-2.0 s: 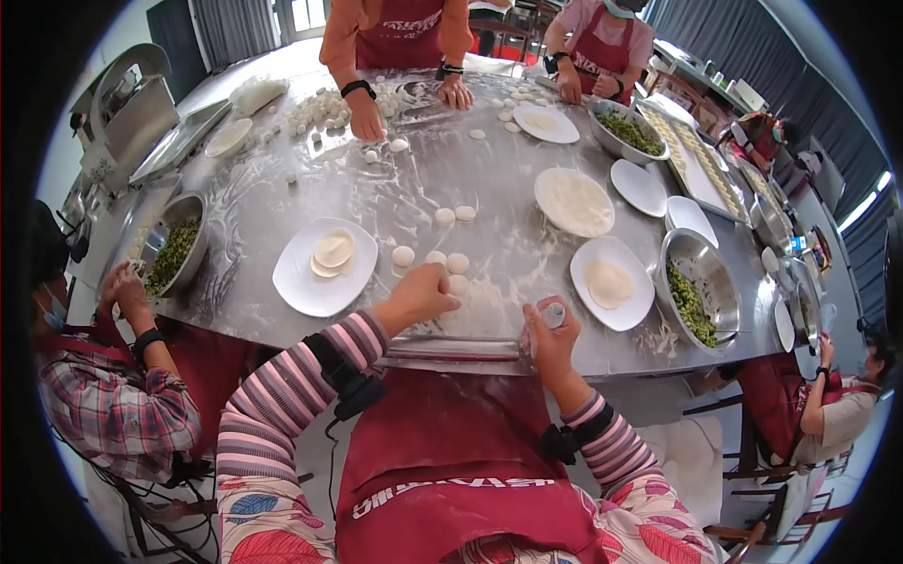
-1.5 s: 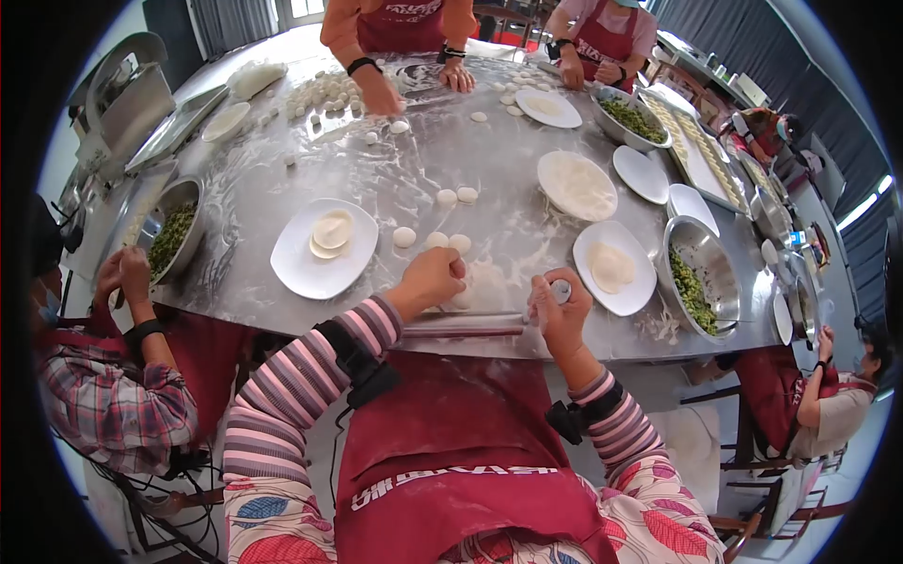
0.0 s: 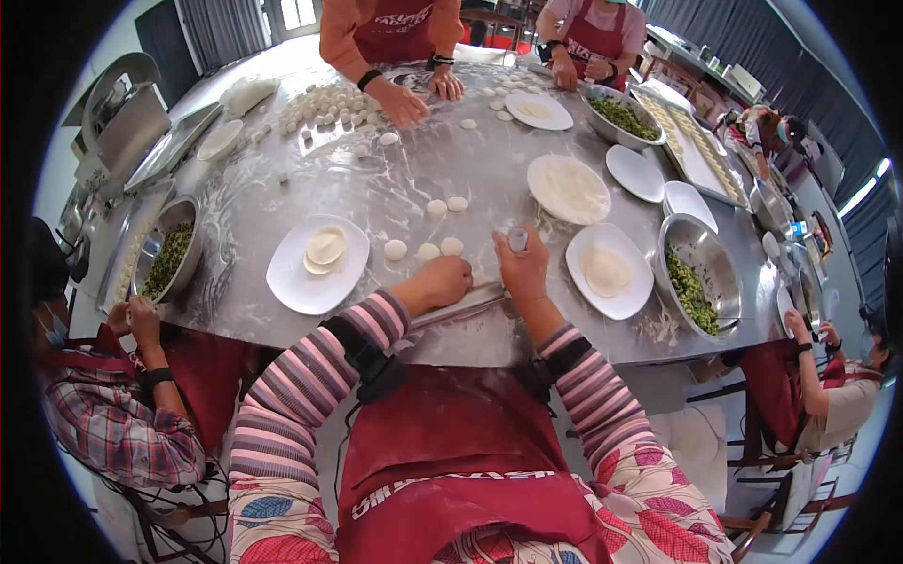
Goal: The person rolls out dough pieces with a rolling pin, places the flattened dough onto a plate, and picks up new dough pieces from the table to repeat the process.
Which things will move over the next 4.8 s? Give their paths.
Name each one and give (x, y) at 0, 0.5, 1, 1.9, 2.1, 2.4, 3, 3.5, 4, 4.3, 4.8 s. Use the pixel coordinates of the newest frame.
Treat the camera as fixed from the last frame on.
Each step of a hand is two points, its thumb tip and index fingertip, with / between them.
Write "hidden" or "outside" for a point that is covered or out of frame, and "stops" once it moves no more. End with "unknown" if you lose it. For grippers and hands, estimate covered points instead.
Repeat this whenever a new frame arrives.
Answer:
metal rolling pin with upright handle: (460, 306) (462, 315) (460, 335) (462, 340) (460, 324) (458, 341) (446, 347) (461, 311) (458, 336) (455, 303) (457, 310)
white dough piece: (474, 303) (477, 295) (477, 308) (474, 312) (477, 302) (475, 310) (330, 246) stops
white dough piece: (395, 250) (395, 250) (395, 250) (395, 250) (395, 250) (395, 250) (399, 251) (480, 285) (467, 308) (471, 298) (477, 283)
left hand: (466, 286)/(464, 284) (466, 287)/(461, 285) (465, 296)/(461, 293) (463, 294)/(463, 293) (465, 296)/(463, 297) (461, 299)/(452, 297) (398, 245)/(396, 235) (470, 289)/(468, 286) (461, 297)/(458, 291) (460, 280)/(458, 279) (457, 284)/(456, 280)
right hand: (500, 241)/(517, 239) (506, 253)/(522, 251) (516, 283)/(533, 280) (517, 294)/(533, 290) (511, 264)/(528, 258) (522, 295)/(534, 299) (521, 300)/(534, 304) (508, 257)/(522, 260) (515, 285)/(530, 282) (499, 234)/(514, 230) (501, 240)/(517, 236)

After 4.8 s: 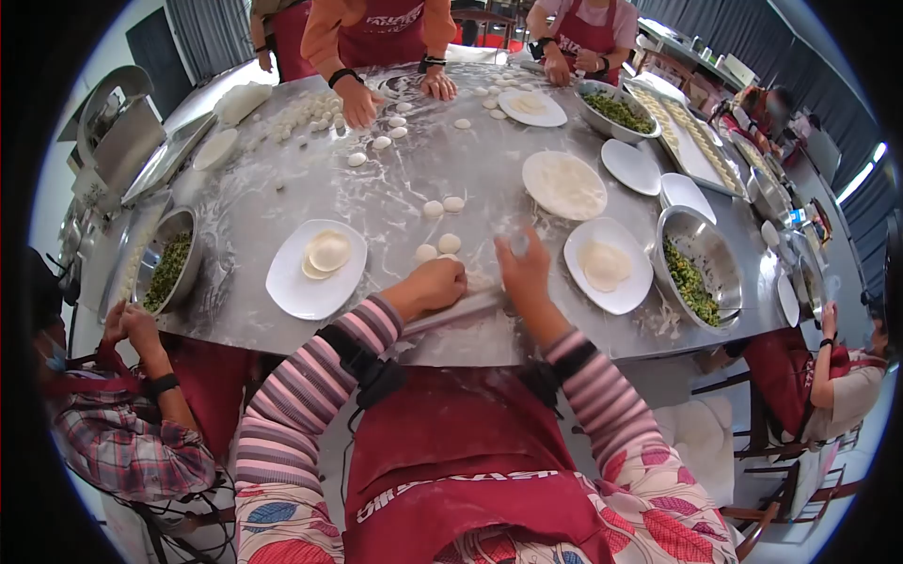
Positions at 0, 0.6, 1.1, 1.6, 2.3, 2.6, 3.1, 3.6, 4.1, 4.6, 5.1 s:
metal rolling pin with upright handle: (457, 312) (459, 352) (459, 342) (459, 330) (463, 327) (447, 348) (455, 352) (462, 321) (461, 349) (472, 354) (458, 312)
white dough piece: (477, 283) (473, 307) (472, 312) (477, 304) (482, 295) (371, 272) (325, 261) stops
white dough piece: (426, 254) (426, 254) (426, 254) (426, 254) (426, 254) (426, 254) (432, 262) (449, 289) (466, 316) (495, 284) hidden
left hand: (457, 285)/(455, 282) (459, 301)/(455, 298) (462, 303)/(460, 305) (464, 299)/(463, 301) (464, 300)/(459, 297) (358, 262)/(351, 256) (441, 261)/(432, 258) (468, 291)/(462, 286) (456, 300)/(455, 300) (493, 276)/(490, 271) (464, 284)/(456, 282)
right hand: (499, 240)/(515, 236) (519, 298)/(532, 293) (515, 295)/(530, 290) (514, 270)/(532, 265) (514, 271)/(528, 267) (523, 300)/(535, 305) (523, 311)/(537, 314) (512, 259)/(525, 261) (520, 293)/(532, 289) (524, 310)/(536, 311) (495, 241)/(514, 228)

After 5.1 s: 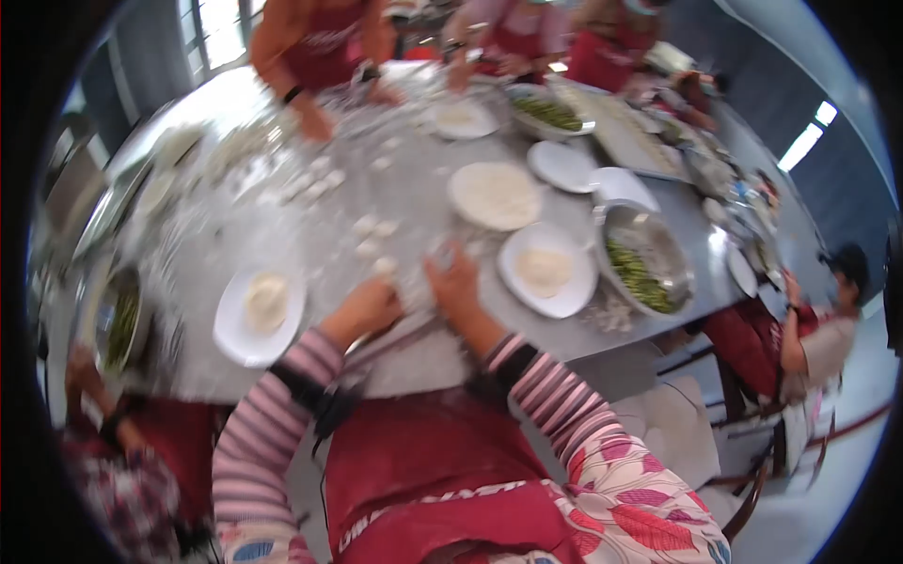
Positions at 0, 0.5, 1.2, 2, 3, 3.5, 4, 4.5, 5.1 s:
metal rolling pin with upright handle: (398, 338) (401, 351) (403, 352) (403, 371) (394, 380) (401, 376) (400, 344) (401, 365) (398, 356)
white dough piece: hidden hidden (413, 320) (410, 337) (363, 334) (261, 305) stops
white dough piece: (384, 266) (384, 266) (384, 266) (384, 266) (384, 266) (386, 289) hidden hidden hidden
left hand: (401, 309)/(393, 307) (401, 323)/(395, 319) (407, 324)/(400, 324) (396, 318)/(395, 316) (352, 329)/(349, 320) (385, 284)/(372, 285) (411, 321)/(408, 316) (400, 328)/(399, 326) (403, 328)/(396, 327)
right hand: (425, 263)/(443, 247) (439, 278)/(456, 267) (438, 274)/(456, 264) (456, 317)/(471, 314) (466, 322)/(477, 326) (460, 323)/(474, 325) (434, 275)/(449, 273) (447, 301)/(463, 299) (441, 283)/(457, 281)

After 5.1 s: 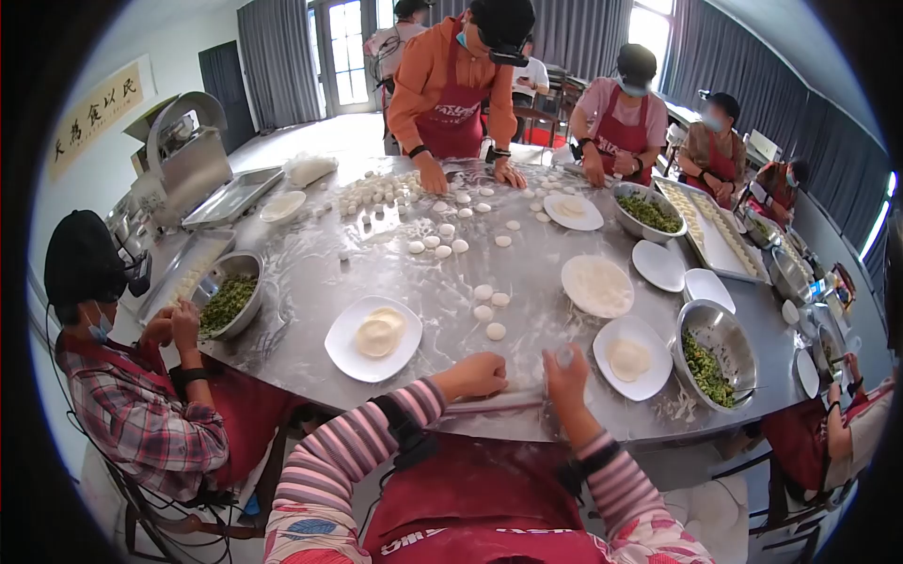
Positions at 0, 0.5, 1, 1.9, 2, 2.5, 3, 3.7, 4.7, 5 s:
white dough piece: hidden hidden hidden hidden hidden (512, 387) (501, 392) (506, 379) (376, 335) (376, 335)
white dough piece: (495, 331) (495, 331) (495, 331) (495, 331) (495, 331) (495, 331) (495, 331) (495, 331) (497, 332) (511, 379)
left hand: (502, 382)/(496, 380) (501, 378)/(497, 377) (507, 373)/(504, 369) (508, 376)/(505, 374) (509, 376)/(505, 375) (511, 376)/(505, 374) (505, 372)/(502, 370) (500, 372)/(500, 371) (500, 328)/(491, 323) (513, 370)/(511, 358)
right hand: (545, 351)/(557, 351) (541, 338)/(554, 337) (538, 338)/(552, 338) (541, 338)/(553, 337) (542, 343)/(555, 342) (546, 362)/(560, 362) (550, 377)/(561, 379) (543, 341)/(555, 341) (551, 383)/(563, 387) (550, 384)/(563, 387)

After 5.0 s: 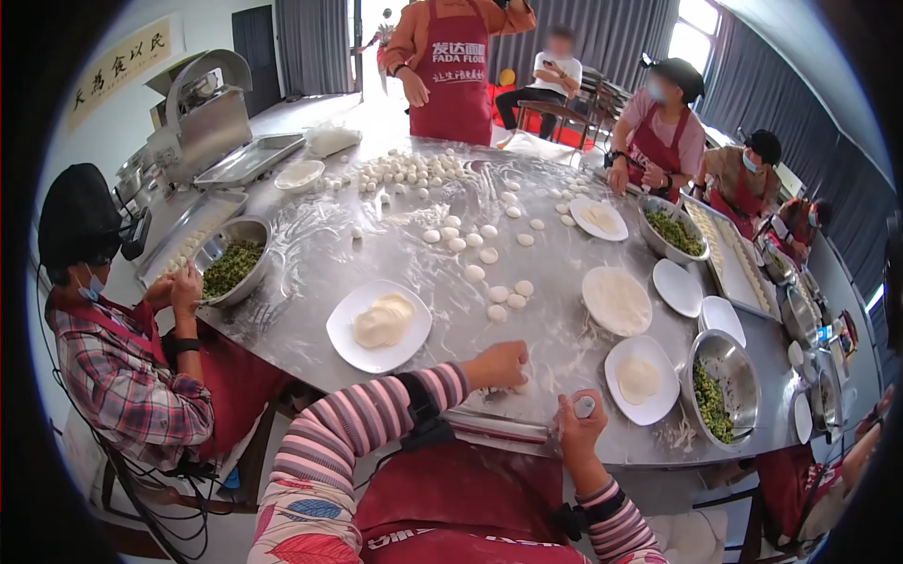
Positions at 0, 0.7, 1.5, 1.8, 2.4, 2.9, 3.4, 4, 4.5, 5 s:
metal rolling pin with upright handle: (499, 429) (507, 402) (505, 395) (498, 411) (504, 404) (504, 415) (500, 423) (495, 419) (497, 408) (501, 398)
white dough piece: (518, 386) hidden hidden (514, 392) (515, 393) (516, 393) (510, 399) (507, 397) (510, 390) (471, 365)
left hand: (523, 379)/(521, 366) (518, 384)/(517, 380) (514, 380)/(512, 376) (509, 386)/(507, 384) (521, 388)/(516, 381) (513, 389)/(511, 387) (513, 384)/(513, 380) (506, 381)/(503, 380) stops
right hand: (560, 399)/(572, 404) (557, 354)/(565, 361) (552, 348)/(564, 350) (557, 368)/(568, 369) (557, 355)/(568, 361) (560, 377)/(572, 376) (559, 391)/(571, 392) (559, 383)/(572, 385) (557, 365)/(571, 364) (558, 353)/(572, 353)

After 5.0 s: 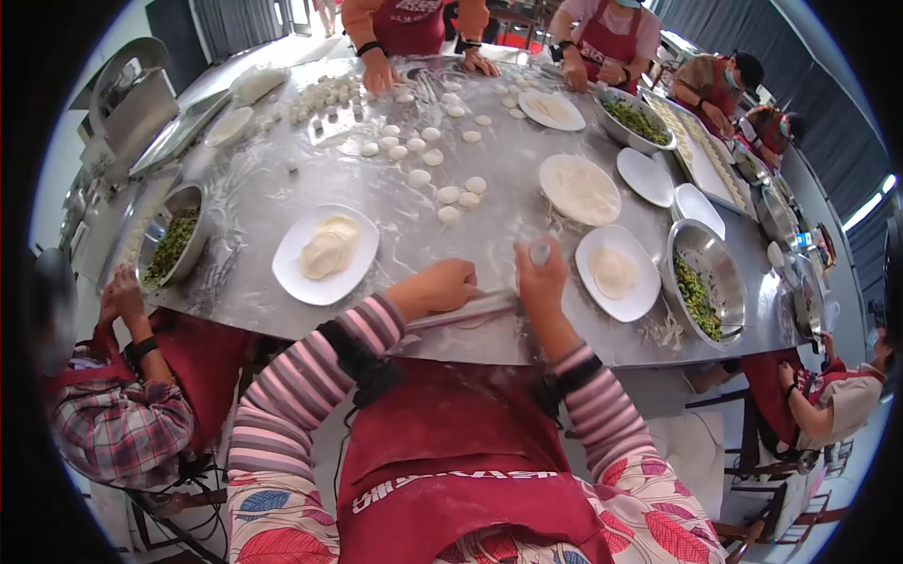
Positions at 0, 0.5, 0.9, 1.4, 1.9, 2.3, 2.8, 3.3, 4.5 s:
metal rolling pin with upright handle: (466, 309) (447, 343) (455, 336) (456, 336) (482, 323) (474, 335) (487, 322) (488, 309) (463, 333)
white dough piece: (429, 278) (375, 254) (335, 242) stops
white dough piece: (449, 214) (449, 214) (449, 214) (461, 301) (469, 300) (475, 298) (483, 297) hidden (478, 303)
left hand: (471, 288)/(468, 287) (368, 243)/(365, 234) (420, 208)/(414, 194) (462, 292)/(458, 283) (461, 289)/(460, 289) (462, 300)/(461, 301) (467, 296)/(466, 296) (483, 294)/(467, 289) (466, 289)/(461, 289)
right hand: (522, 250)/(537, 248) (531, 303)/(545, 307) (530, 298)/(544, 301) (528, 294)/(542, 297) (537, 268)/(546, 265) (536, 281)/(545, 280) (531, 264)/(541, 260) (529, 253)/(526, 244) (529, 288)/(541, 292)

